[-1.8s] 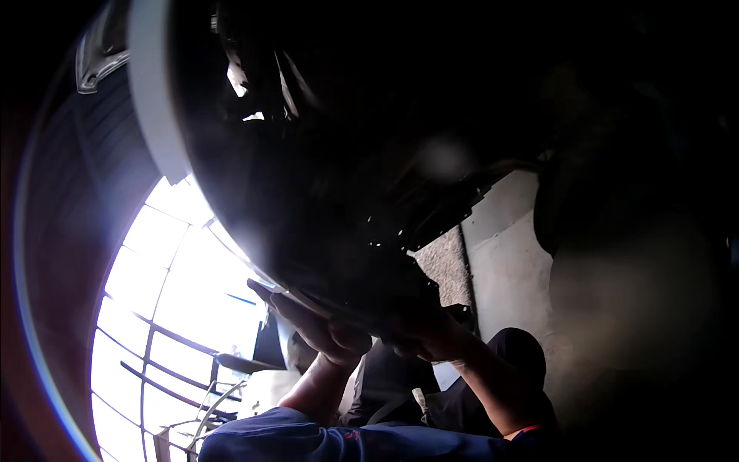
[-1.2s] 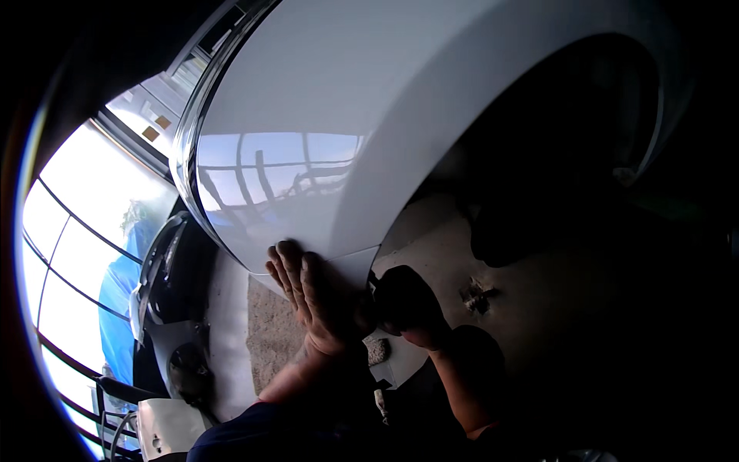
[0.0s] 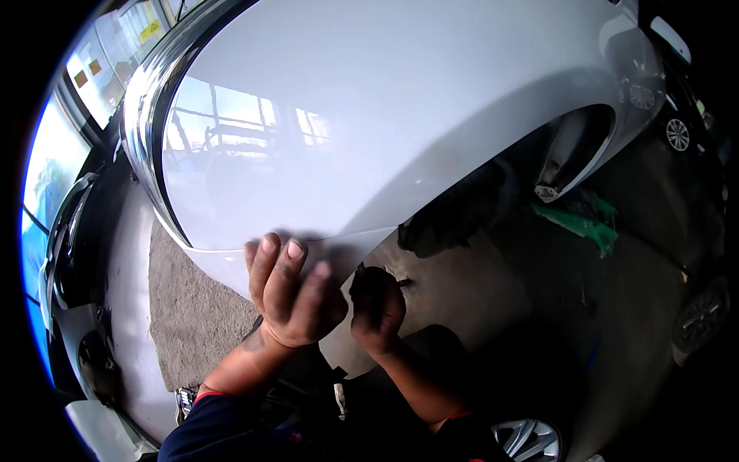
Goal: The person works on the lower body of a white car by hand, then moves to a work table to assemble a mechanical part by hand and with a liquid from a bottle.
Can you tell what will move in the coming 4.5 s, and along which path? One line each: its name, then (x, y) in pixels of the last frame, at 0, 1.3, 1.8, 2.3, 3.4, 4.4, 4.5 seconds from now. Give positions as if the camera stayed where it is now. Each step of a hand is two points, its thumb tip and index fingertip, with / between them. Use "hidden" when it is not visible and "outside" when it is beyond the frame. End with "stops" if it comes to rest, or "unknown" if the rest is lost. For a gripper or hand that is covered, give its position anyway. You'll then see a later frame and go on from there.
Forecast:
ratchet wrench with dark handle: (360, 273) (345, 271) (332, 277) hidden (301, 319) (310, 315) (310, 317)
left hand: (325, 281)/(321, 260) (372, 283)/(356, 219) (356, 277)/(332, 223) (343, 265)/(295, 206) (351, 275)/(302, 210) (363, 334)/(320, 306) (363, 334)/(321, 306)
right hand: (369, 283)/(359, 289) (351, 291)/(350, 282) (350, 292)/(348, 279) (349, 309)/(336, 290) (345, 329)/(320, 318) (358, 318)/(332, 312) (352, 319)/(329, 307)

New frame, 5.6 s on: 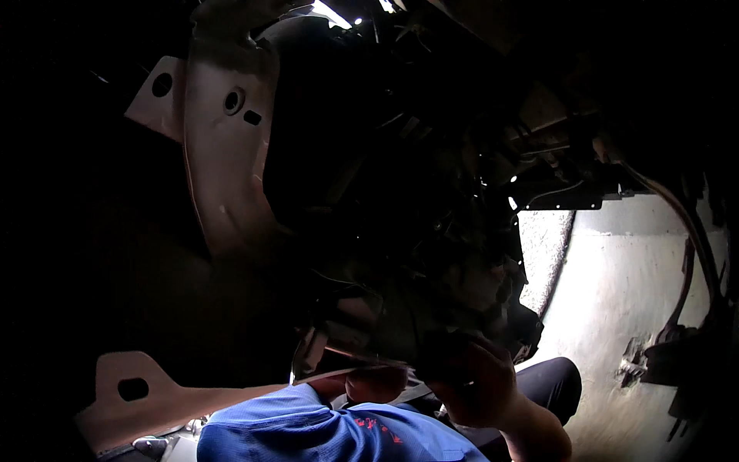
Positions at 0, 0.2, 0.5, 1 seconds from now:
ratchet wrench with dark handle: (372, 359) (376, 350) (368, 340) (409, 348)
right hand: (423, 385)/(423, 364) (418, 369)/(426, 356) (402, 377)/(418, 351) (406, 370)/(412, 347)

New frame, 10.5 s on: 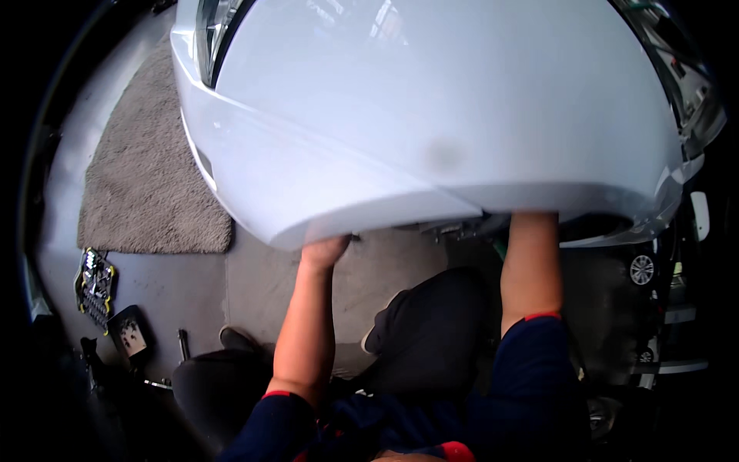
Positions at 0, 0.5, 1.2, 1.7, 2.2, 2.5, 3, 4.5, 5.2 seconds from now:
ratchet wrench with dark handle: (352, 238) (368, 202) (354, 198) (336, 190) (319, 199) (336, 220) (313, 204) (157, 299) hidden
left hand: (354, 218)/(352, 203) (360, 212)/(364, 207) (358, 207)/(351, 184) (367, 230)/(356, 211) (444, 172)/(516, 122) (514, 234)/(518, 187) (469, 228)/(478, 207) (193, 431)/(185, 415) unknown

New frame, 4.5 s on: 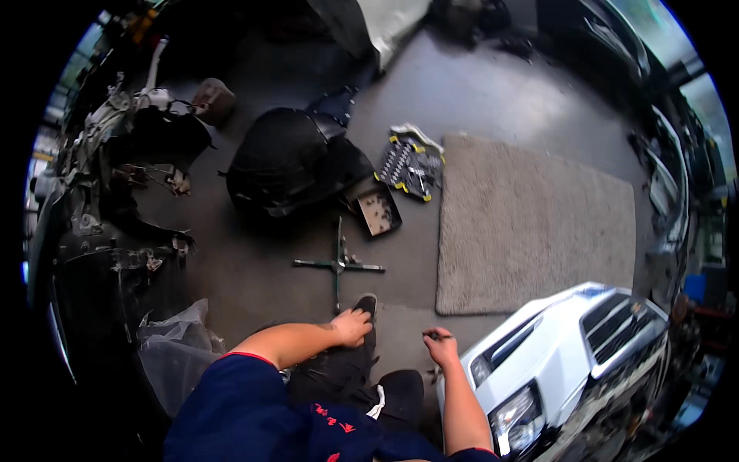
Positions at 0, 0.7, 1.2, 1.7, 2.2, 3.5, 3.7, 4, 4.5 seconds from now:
ratchet wrench with dark handle: (434, 336) (448, 64) outside (211, 29) (160, 41) (115, 58) (114, 59) (97, 86) (75, 120)
left hand: (359, 337)/(365, 327) (302, 281)/(302, 287) (203, 22)/(204, 24) (161, 60)/(158, 65) (162, 52)/(163, 61) (94, 105)/(96, 107) (86, 111)/(87, 112) (80, 128)/(81, 131) (71, 145)/(72, 148)
right hand: (426, 337)/(427, 333) (443, 84)/(441, 81) outside (216, 28)/(217, 32) (164, 40)/(164, 44) (114, 62)/(116, 62) (114, 63)/(115, 62) (97, 88)/(99, 87) (75, 120)/(76, 121)

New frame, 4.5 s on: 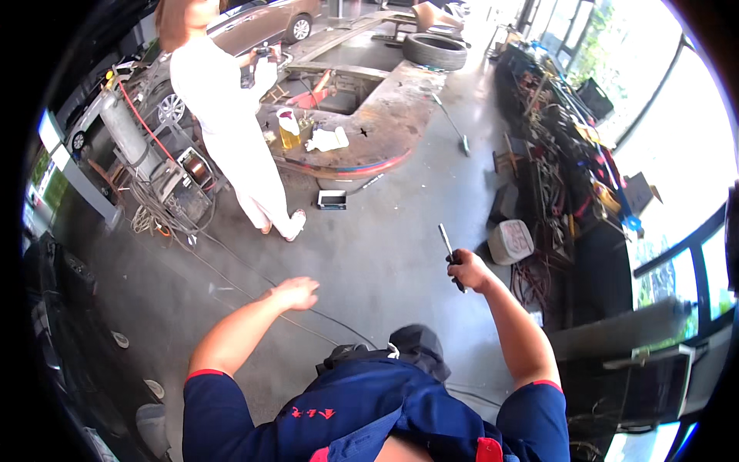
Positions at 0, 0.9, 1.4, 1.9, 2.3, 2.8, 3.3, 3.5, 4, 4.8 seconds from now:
ratchet wrench with dark handle: (451, 258) (374, 151) stops
large clear water bottle with black flip lid: (263, 69) (263, 69) (325, 85) (348, 75) (414, 48) (497, 34) (498, 54) (505, 55) (527, 65) (551, 67)
left hand: (308, 302)/(307, 291) (332, 186)/(330, 188) (316, 166)/(310, 163) (347, 147)/(343, 149) (405, 108)/(401, 101) (480, 101)/(478, 102) (490, 100)/(492, 99) (493, 99)/(495, 99) (508, 99)/(508, 100) (530, 86)/(531, 85)
right hand: (448, 269)/(447, 262) (373, 158)/(378, 153) (324, 133)/(322, 115) (352, 123)/(353, 109) (418, 104)/(419, 95) (481, 81)/(488, 88) (504, 86)/(497, 74) (507, 86)/(502, 78) (523, 87)/(525, 78) (528, 95)/(527, 96)

